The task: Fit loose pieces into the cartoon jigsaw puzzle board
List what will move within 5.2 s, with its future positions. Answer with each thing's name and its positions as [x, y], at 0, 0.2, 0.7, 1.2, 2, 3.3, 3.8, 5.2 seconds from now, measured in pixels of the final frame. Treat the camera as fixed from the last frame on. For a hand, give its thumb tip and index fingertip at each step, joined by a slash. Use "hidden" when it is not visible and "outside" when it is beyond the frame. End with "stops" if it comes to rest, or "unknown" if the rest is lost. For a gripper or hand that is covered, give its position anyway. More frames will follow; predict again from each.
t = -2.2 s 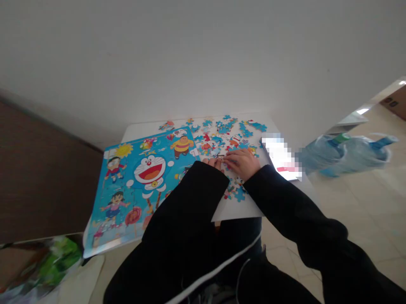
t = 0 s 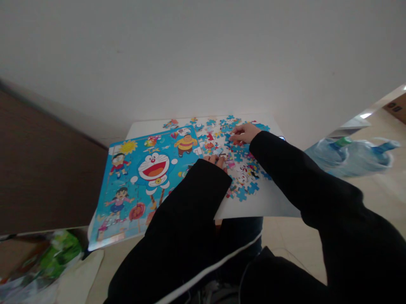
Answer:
jigsaw piece with black hair and face: hidden hidden hidden hidden [254, 174] [243, 157] [224, 145] [185, 145]
left hand: [224, 167]/[224, 158] [224, 167]/[224, 157] [223, 167]/[219, 159] [235, 207]/[233, 188] [237, 207]/[234, 191] [234, 209]/[230, 194] [233, 208]/[230, 193] [185, 213]/[179, 191]
right hand: [228, 139]/[229, 138] [234, 144]/[236, 142] [235, 158]/[232, 153] [250, 178]/[244, 166] [256, 179]/[249, 170] [244, 158]/[242, 156] [225, 145]/[222, 143] [187, 143]/[186, 140]

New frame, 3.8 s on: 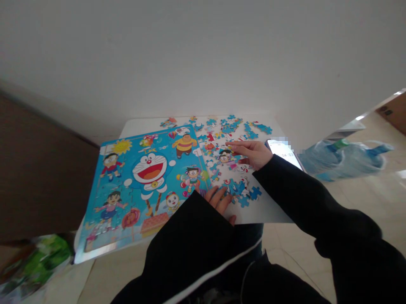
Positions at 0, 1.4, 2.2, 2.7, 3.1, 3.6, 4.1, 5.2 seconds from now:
cartoon jigsaw puzzle board: [153, 182] [150, 186] [162, 185] [160, 185] stops
jigsaw piece with black hair and face: [227, 147] [184, 147] [116, 159] [111, 162] [110, 162] [110, 163] [109, 164] [113, 160]
left hand: [235, 214]/[232, 198] [185, 223]/[178, 197] [127, 179]/[116, 165] [131, 178]/[117, 165] [132, 178]/[119, 165] [132, 176]/[116, 162] [128, 175]/[115, 162] [122, 171]/[110, 158]
right hand: [228, 147]/[224, 144] [188, 145]/[186, 141] [117, 150]/[117, 151] [113, 155]/[115, 153] [113, 155]/[114, 155] [112, 157]/[116, 155] [90, 127]/[99, 129] [254, 178]/[251, 175]

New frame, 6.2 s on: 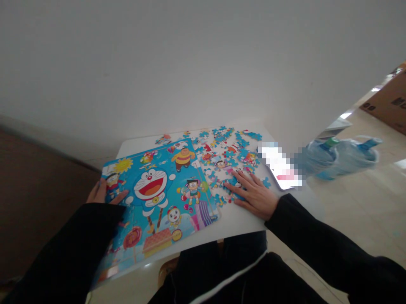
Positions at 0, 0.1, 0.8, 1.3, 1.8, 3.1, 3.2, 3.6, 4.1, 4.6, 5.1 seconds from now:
cartoon jigsaw puzzle board: [156, 198] [156, 198] [157, 199] [161, 201] [162, 204] [162, 196] [163, 196] [165, 194] [158, 192] stops
jigsaw piece with spiky-haired boy: [219, 165] [219, 165] [219, 165] [219, 165] [219, 165] [219, 165] [219, 165] [223, 167] [197, 180] [192, 186] [193, 184]
left hand: [125, 186]/[102, 179] [124, 187]/[102, 179] [125, 191]/[102, 181] [127, 191]/[105, 181] [127, 195]/[104, 183] [131, 186]/[109, 176] [131, 186]/[109, 176] [133, 185]/[107, 175] [148, 200]/[132, 168] [195, 213]/[197, 189] [198, 212]/[198, 188]
right hand: [236, 200]/[225, 184] [235, 198]/[225, 183] [240, 194]/[231, 176] [165, 141]/[161, 138] [188, 139]/[182, 137] [231, 173]/[229, 163] [230, 172]/[227, 161] [231, 170]/[226, 159] [206, 182]/[204, 170] [217, 195]/[214, 190] [255, 200]/[245, 196]

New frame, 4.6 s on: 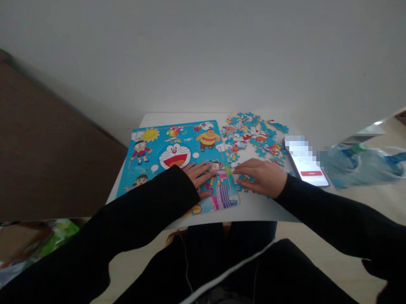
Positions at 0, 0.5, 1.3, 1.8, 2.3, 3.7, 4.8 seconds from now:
jigsaw piece with face and pink patch: hidden hidden [245, 169] [224, 172] [219, 172] [220, 176] [221, 177]
left hand: [212, 193]/[215, 171] [216, 192]/[217, 171] [213, 188]/[217, 171] [213, 187]/[216, 171] [211, 182]/[215, 176] [214, 204]/[220, 200] [217, 190]/[217, 186]
right hand: [238, 179]/[234, 175] [279, 190]/[268, 185] [246, 178]/[240, 166] [227, 173]/[228, 170] [224, 171]/[221, 171] [234, 188]/[227, 185] [230, 192]/[222, 180]

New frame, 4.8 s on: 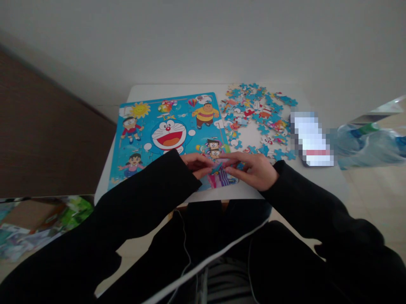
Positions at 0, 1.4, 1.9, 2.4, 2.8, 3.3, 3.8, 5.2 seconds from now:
left hand: [213, 169]/[213, 165] [213, 194]/[212, 183] [217, 189]/[214, 174] [215, 186]/[214, 170] [212, 185]/[211, 173] [211, 176]/[218, 170] [214, 180]/[217, 170] [205, 176]/[207, 172]
right hand: [226, 171]/[218, 159] [220, 166]/[215, 161] [224, 168]/[219, 163] [220, 168]/[218, 164] [219, 174]/[217, 172] [223, 168]/[216, 161] stops

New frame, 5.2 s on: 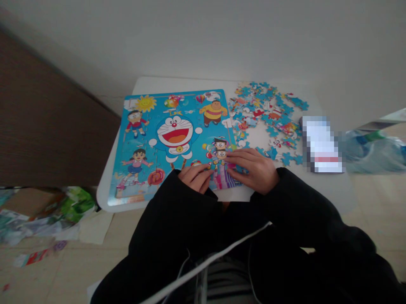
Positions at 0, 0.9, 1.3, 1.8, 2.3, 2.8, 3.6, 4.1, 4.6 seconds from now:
left hand: [210, 175]/[212, 172] [212, 174]/[218, 168] [214, 175]/[222, 170] [220, 176]/[216, 167] [215, 173]/[218, 169] [218, 171]/[215, 168] [220, 172]/[211, 164] [218, 172]/[218, 169] [216, 170]/[217, 164]

